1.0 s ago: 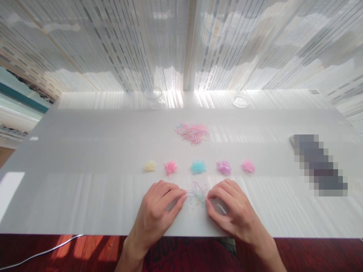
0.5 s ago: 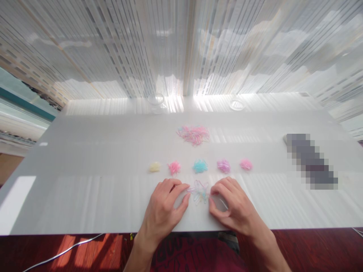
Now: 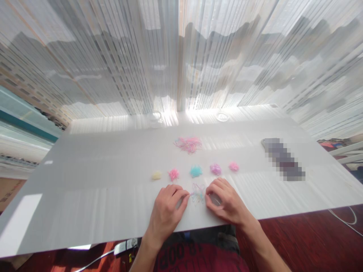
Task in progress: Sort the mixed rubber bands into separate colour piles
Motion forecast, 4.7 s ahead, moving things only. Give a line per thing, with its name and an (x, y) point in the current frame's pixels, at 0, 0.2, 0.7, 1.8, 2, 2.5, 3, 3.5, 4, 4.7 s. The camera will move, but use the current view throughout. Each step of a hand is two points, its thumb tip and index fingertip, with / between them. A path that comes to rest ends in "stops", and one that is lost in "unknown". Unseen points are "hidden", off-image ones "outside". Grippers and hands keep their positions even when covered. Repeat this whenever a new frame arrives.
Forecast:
left hand: (187, 195)/(189, 196) (187, 196)/(189, 196) (193, 194)/(196, 189) (196, 194)/(198, 195) (196, 195)/(198, 195) (195, 195)/(196, 196) (195, 195)/(197, 196) stops
right hand: (209, 194)/(209, 198) (209, 193)/(210, 197) (212, 190)/(211, 192) (205, 197)/(202, 193) stops

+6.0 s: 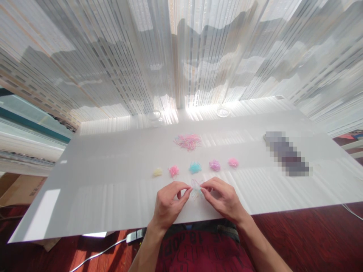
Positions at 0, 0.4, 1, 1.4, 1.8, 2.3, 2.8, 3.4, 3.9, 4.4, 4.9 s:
pink rubber band: (191, 188) (169, 173) (168, 172) (167, 172) (171, 171) hidden hidden hidden hidden hidden hidden
left hand: (188, 188)/(188, 189) (167, 175)/(168, 175) (165, 174)/(166, 174) (165, 174)/(165, 174) (170, 173)/(171, 171) (168, 176)/(171, 173) (187, 191)/(187, 186) (187, 190)/(189, 189) (186, 189)/(189, 189) (189, 194)/(192, 193) (191, 193)/(193, 190)

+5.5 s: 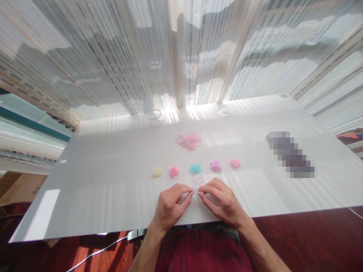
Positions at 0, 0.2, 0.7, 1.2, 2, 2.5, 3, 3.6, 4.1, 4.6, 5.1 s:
light purple rubber band: hidden hidden hidden hidden hidden hidden hidden hidden (199, 190) (201, 188) (241, 164)
right hand: (201, 193)/(198, 193) (201, 193)/(198, 193) (201, 193)/(199, 192) (203, 192)/(199, 192) (203, 192)/(200, 194) (203, 191)/(200, 193) (202, 192)/(199, 193) (203, 192)/(200, 192) (203, 191)/(200, 193) (206, 189)/(203, 190) (242, 163)/(242, 165)

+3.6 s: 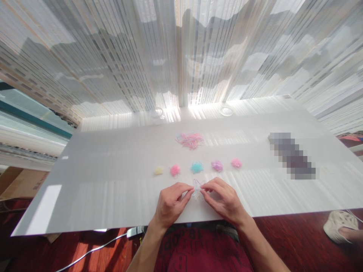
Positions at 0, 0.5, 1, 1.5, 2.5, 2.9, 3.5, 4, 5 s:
light purple rubber band: hidden (200, 189) (203, 186) (242, 163) (242, 163) (222, 165) (219, 165) hidden hidden
right hand: (204, 190)/(201, 190) (204, 190)/(202, 191) (208, 188)/(205, 188) (244, 163)/(243, 165) (244, 165)/(242, 164) (223, 165)/(222, 165) (221, 168)/(219, 164) (218, 167)/(217, 163) (213, 168)/(212, 156)

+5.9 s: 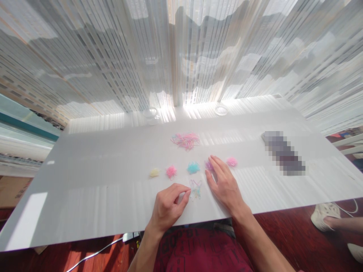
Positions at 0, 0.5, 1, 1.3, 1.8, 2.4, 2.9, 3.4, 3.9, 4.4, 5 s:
right hand: (209, 171)/(207, 156) (209, 171)/(207, 157) (214, 175)/(210, 166) (203, 193)/(198, 189) (202, 193)/(201, 193) (202, 193)/(202, 195) (203, 195)/(203, 197) (202, 197)/(200, 195) (203, 196)/(199, 194) stops

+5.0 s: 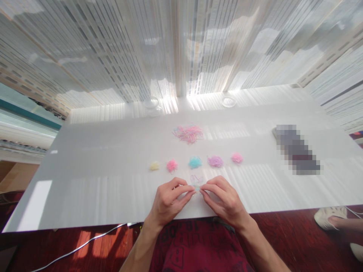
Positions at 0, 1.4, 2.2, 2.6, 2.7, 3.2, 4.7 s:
small tangle of mixed rubber bands: (197, 182) (197, 182) (197, 183) (196, 183) (196, 183) (196, 183) (199, 191)
left hand: (192, 191)/(194, 189) (191, 191)/(194, 190) (192, 193)/(195, 192) (191, 192)/(194, 192) (192, 193)/(195, 191) (194, 195)/(196, 190) (196, 183)/(198, 185)
right hand: (204, 190)/(199, 190) (203, 192)/(199, 190) (202, 192)/(199, 193) (202, 193)/(198, 194) (202, 193)/(198, 193) (201, 193)/(196, 193) (211, 186)/(209, 190)

